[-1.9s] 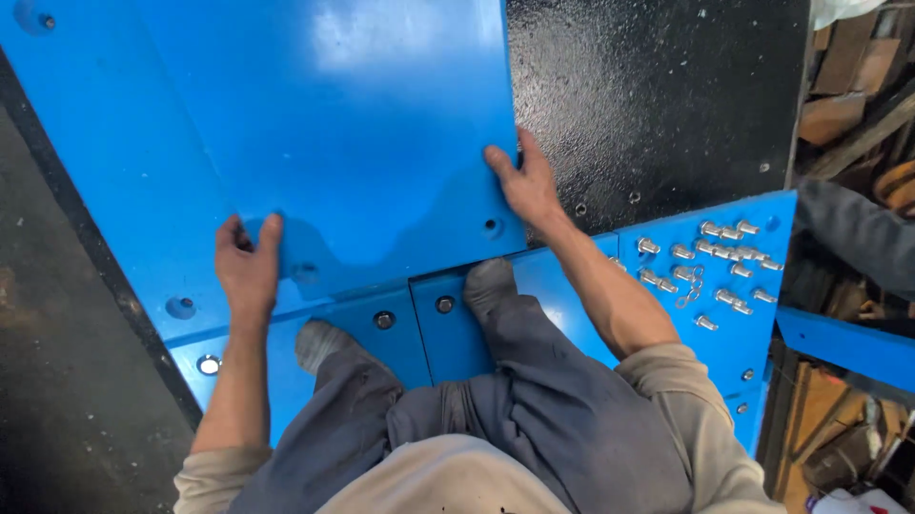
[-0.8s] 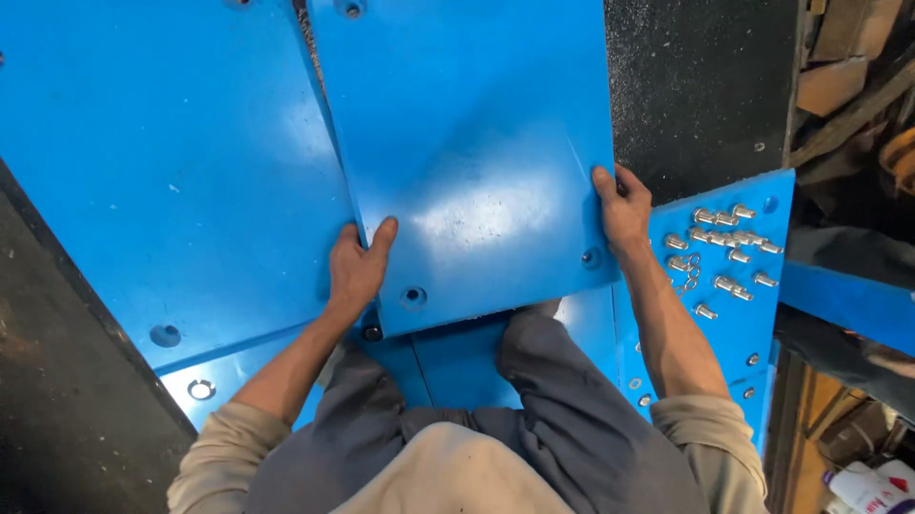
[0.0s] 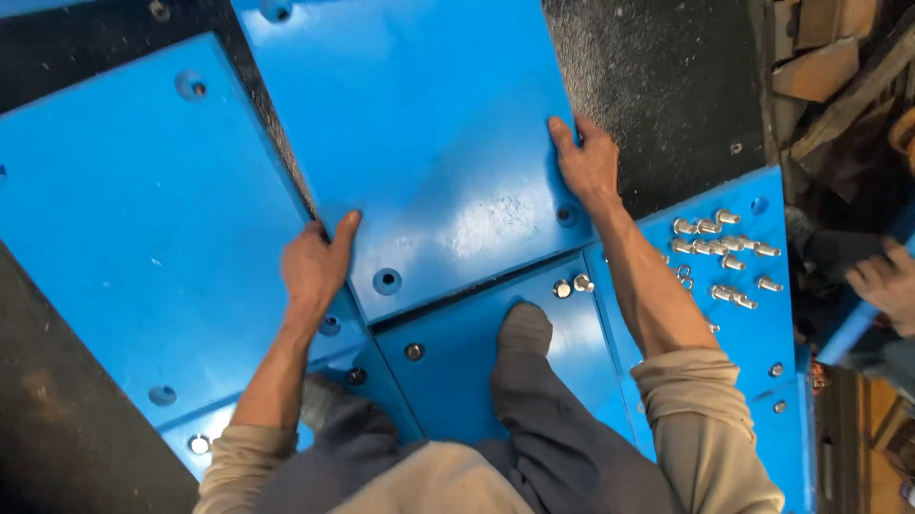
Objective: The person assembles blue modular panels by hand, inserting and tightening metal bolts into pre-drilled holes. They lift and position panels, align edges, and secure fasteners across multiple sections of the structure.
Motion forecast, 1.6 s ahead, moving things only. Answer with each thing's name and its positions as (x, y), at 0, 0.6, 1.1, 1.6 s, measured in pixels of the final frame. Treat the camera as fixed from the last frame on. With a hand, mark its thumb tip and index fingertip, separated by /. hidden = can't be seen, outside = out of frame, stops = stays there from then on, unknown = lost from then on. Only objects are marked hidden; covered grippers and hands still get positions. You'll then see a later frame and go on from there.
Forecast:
blue plastic panel: (422, 128) (422, 121) (411, 151) (392, 190)
blue plastic panel: (157, 236) (157, 236) (157, 236) (228, 269)
left hand: (353, 214)/(332, 232) (350, 114)/(300, 21) (337, 153)/(281, 79) (187, 257)/(164, 250)
right hand: (555, 123)/(571, 115) (515, 122)/(554, 80) (503, 150)/(537, 112) (470, 306)/(471, 274)

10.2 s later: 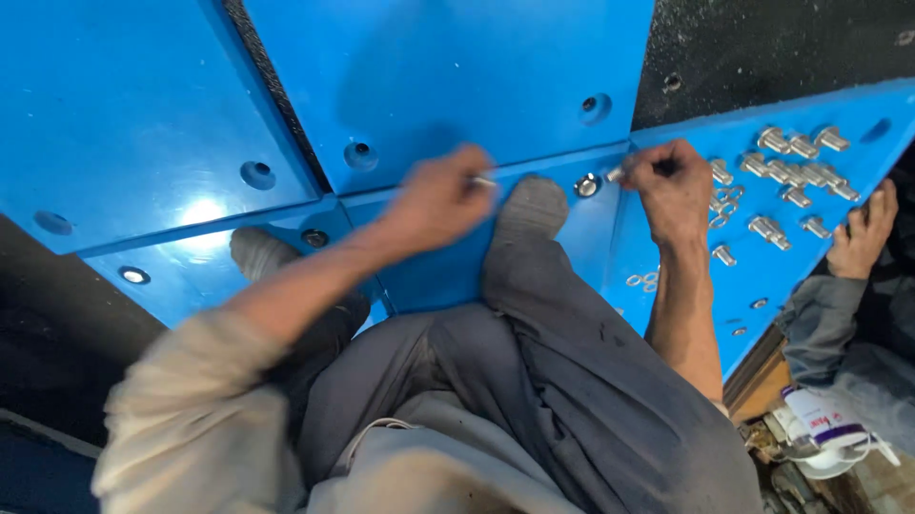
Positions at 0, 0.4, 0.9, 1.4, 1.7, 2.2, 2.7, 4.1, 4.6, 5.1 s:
silver bolt: (482, 183) (364, 162) (366, 164) (365, 169) (365, 162) (368, 165) hidden (362, 169) (378, 161) (372, 165)
silver bolt: (618, 174) (588, 119) (588, 118) (590, 122) (591, 117) (593, 113) (593, 114) (593, 115) (600, 113) (596, 121)
left hand: (487, 189)/(486, 178) (375, 177)/(350, 157) (367, 182)/(353, 163) (365, 188)/(358, 169) (367, 178)/(351, 160) (361, 180)/(358, 160) (359, 180)/(368, 164) (372, 182)/(368, 172) (370, 169)/(357, 169) (369, 178)/(375, 169)
right hand: (629, 160)/(637, 161) (587, 132)/(598, 116) (597, 133)/(598, 114) (598, 133)/(596, 117) (597, 133)/(594, 114) (585, 121)/(605, 113) (582, 124)/(604, 112) (585, 127)/(602, 110) (594, 128)/(608, 112) (608, 129)/(609, 114)

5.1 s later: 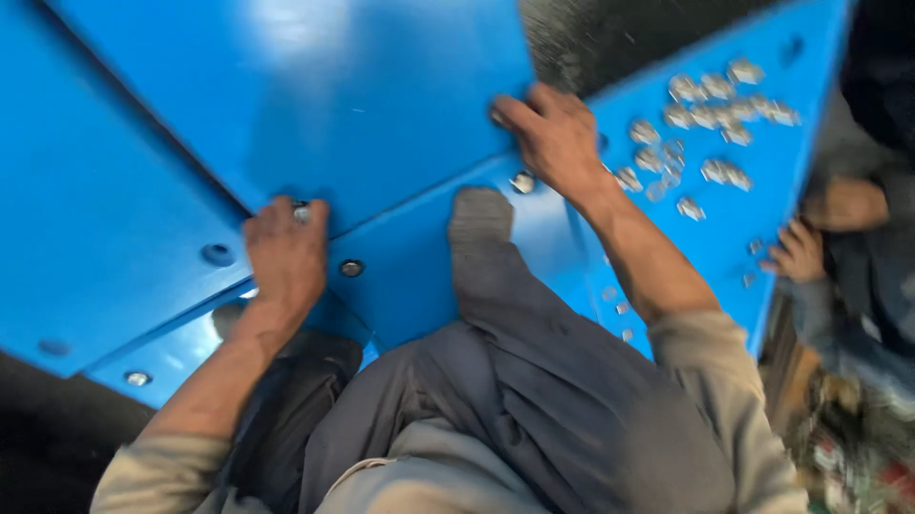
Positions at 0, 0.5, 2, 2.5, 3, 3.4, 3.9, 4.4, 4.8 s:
left hand: (306, 224)/(308, 215) (391, 219)/(385, 193) outside outside outside outside outside outside outside
right hand: (508, 118)/(503, 104) (605, 124)/(620, 112) outside unknown

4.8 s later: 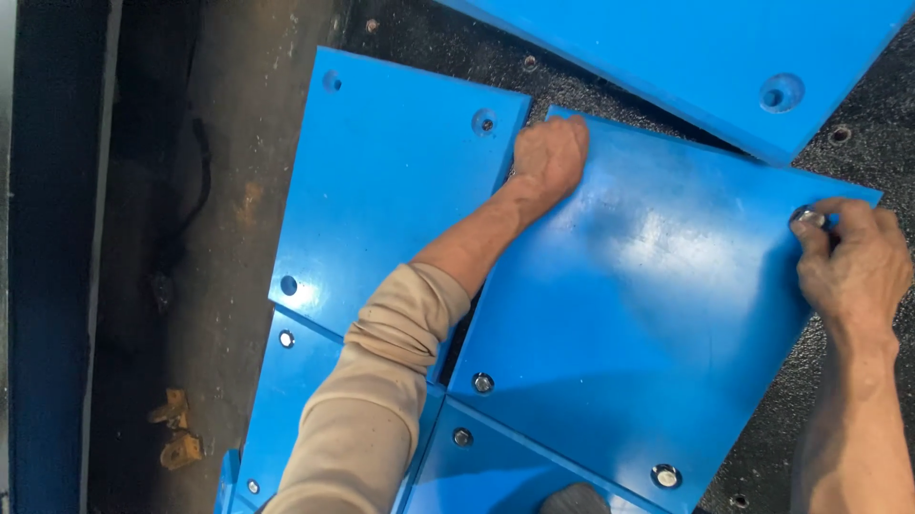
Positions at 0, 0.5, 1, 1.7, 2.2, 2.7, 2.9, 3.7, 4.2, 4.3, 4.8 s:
blue plastic panel: (389, 193) (389, 193) (389, 193) (389, 193) (389, 193) (389, 193) (389, 193) (389, 193) (389, 193) (389, 193) (357, 269)
silver bolt: hidden hidden hidden (587, 147) (569, 139) hidden hidden hidden hidden hidden hidden
silver bolt: hidden hidden hidden hidden hidden hidden hidden hidden (284, 301) (282, 293) (263, 259)
silver bolt: hidden hidden hidden hidden hidden hidden hidden outside (493, 416) (482, 410) (404, 358)
left hand: (575, 148)/(574, 138) (572, 154)/(580, 135) (573, 146)/(580, 130) (580, 149)/(581, 118) (563, 137)/(555, 126) unknown
right hand: (806, 228)/(830, 230) (815, 235)/(828, 233) (818, 231)/(832, 233) (823, 224)/(829, 195) unknown

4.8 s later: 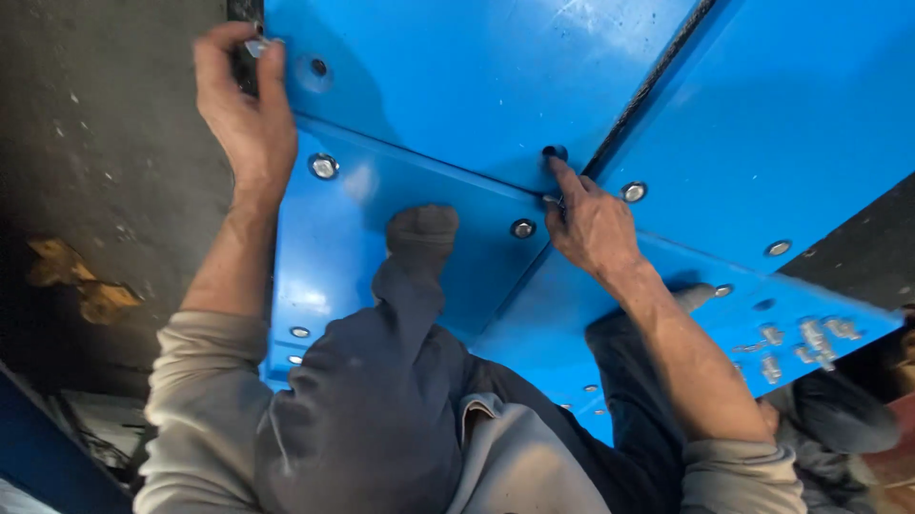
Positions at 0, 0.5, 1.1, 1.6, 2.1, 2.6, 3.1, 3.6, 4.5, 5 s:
blue plastic panel: (472, 64) (493, 51) (480, 102) stops
silver bolt: (257, 47) (263, 49) (341, 90) (340, 85) (341, 79) (352, 85) (346, 84) (343, 82) stops
silver bolt: (552, 201) (555, 209) (571, 168) (565, 167) (567, 167) (568, 169) (569, 168) (570, 168) (570, 165) hidden
left hand: (280, 53)/(259, 40) (285, 50)/(267, 38) (356, 101)/(343, 87) (337, 100)/(337, 76) (342, 98)/(327, 78) (346, 101)/(346, 82) (339, 112)/(334, 88) (334, 106)/(332, 80) (319, 115)/(296, 70) (308, 92)/(300, 49)
right hand: (553, 208)/(554, 161) (558, 214)/(552, 174) (561, 182)/(572, 172) (557, 180)/(564, 165) (566, 176)/(574, 160) (573, 183)/(578, 162) (570, 182)/(582, 165) (569, 181)/(585, 164) (562, 177)/(577, 163) (566, 176)/(577, 160)

